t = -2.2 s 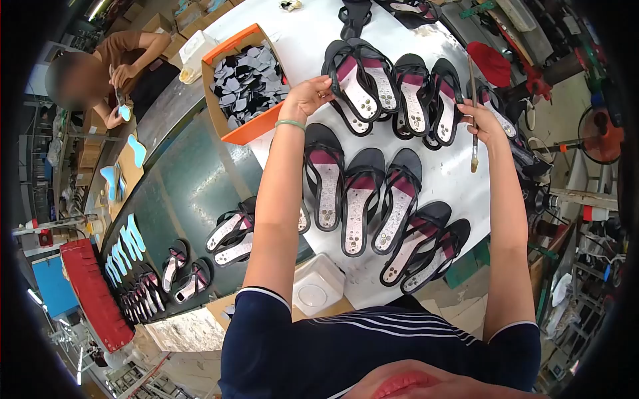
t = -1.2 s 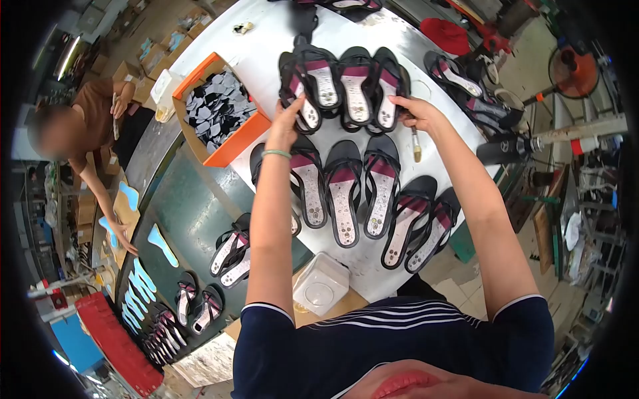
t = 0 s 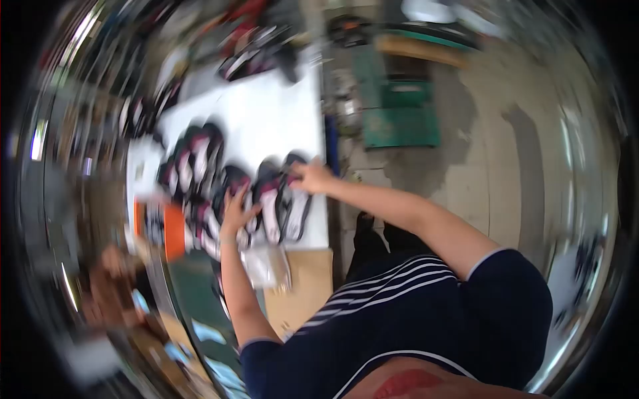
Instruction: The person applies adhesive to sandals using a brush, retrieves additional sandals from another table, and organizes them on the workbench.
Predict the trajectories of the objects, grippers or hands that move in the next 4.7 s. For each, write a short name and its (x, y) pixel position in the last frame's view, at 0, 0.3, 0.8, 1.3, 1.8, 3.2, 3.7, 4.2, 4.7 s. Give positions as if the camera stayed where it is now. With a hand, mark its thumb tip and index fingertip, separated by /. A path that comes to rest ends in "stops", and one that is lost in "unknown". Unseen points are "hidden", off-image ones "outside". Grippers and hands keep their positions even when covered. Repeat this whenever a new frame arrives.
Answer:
long-handled glue brush: (360, 132) (418, 146) (517, 306) (506, 353) (455, 396) (498, 392) outside (511, 388) (510, 381)
stack of black and magenta sandals: hidden hidden (512, 376) (512, 376) (512, 376) (512, 376) (508, 391) (520, 373) (519, 371)
left hand: (259, 208)/(247, 185) (287, 162)/(280, 140) (530, 223)/(537, 209) (546, 302)/(549, 300) (524, 361)/(522, 357) (506, 387)/(504, 384) (511, 395)/(509, 394) (522, 377)/(522, 374) (527, 377)/(525, 378)
right hand: (292, 188)/(290, 167) (423, 167)/(423, 172) (509, 311)/(510, 304) (504, 351)/(506, 347) (457, 392)/(459, 389) (502, 390)/(500, 390) outside/(503, 397) (518, 385)/(515, 382) (516, 381)/(514, 375)

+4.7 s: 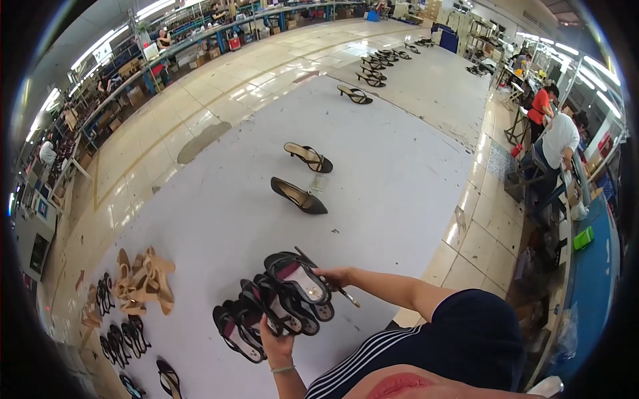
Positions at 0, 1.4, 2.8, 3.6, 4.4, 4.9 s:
stack of black and magenta sandals: (290, 294) outside hidden hidden hidden hidden
left hand: (266, 316)/(274, 306) outside unknown
right hand: (311, 271)/(308, 285) (343, 396)/(324, 391) unknown

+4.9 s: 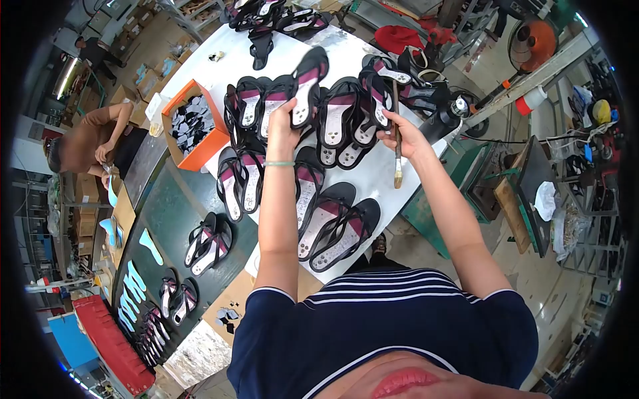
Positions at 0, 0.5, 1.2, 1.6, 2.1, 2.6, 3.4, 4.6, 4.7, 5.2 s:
long-handled glue brush: (396, 135) (408, 138) (421, 208) (418, 201) (429, 217) (407, 148) (452, 220) (389, 157) (386, 154) (390, 147)
black and magenta sandal: (308, 88) (344, 107) (391, 172) (400, 127) (384, 109) (393, 115) (423, 199) (378, 171) stops
black and magenta sandal: (377, 95) (393, 98) (409, 184) (404, 181) (416, 186) stops
black and magenta sandal: hidden hidden hidden hidden hidden (348, 108) (348, 108) (347, 112) (338, 110) (324, 107)
black and magenta sandal: hidden hidden hidden hidden hidden hidden (389, 118) (376, 122) (372, 121) (370, 117)
left hand: (293, 98)/(304, 99) (343, 125)/(359, 124) (373, 183)/(378, 175) (385, 138)/(384, 131) (375, 118)/(371, 110) (382, 121)/(376, 113) (374, 120)/(371, 120) (344, 129)/(339, 115) (326, 122)/(322, 110) (315, 122)/(310, 113)
right hand: (387, 109)/(384, 120) (403, 117)/(395, 124) (410, 191)/(413, 196) (409, 191)/(414, 198) (417, 203)/(421, 211) (388, 142)/(395, 144) (438, 234)/(446, 233) (373, 140)/(377, 147) (368, 139)/(373, 146) (372, 134)/(379, 142)

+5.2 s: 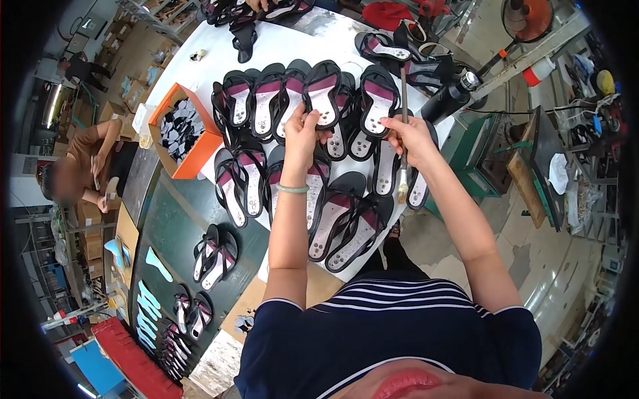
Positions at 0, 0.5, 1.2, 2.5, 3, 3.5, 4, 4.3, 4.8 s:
long-handled glue brush: (404, 133) (403, 139) (500, 305) outside outside outside outside outside (458, 371)
small bunch of black and magenta sandals: hidden hidden outside outside outside outside outside outside (427, 388)
left hand: (316, 112)/(307, 102) (332, 118)/(304, 100) (490, 240)/(492, 226) outside outside outside outside outside/(460, 398) (426, 385)/(429, 377)
right hand: (383, 120)/(391, 129) (388, 119)/(393, 134) (493, 316)/(487, 313) outside outside outside outside outside/(477, 396) (452, 381)/(447, 369)

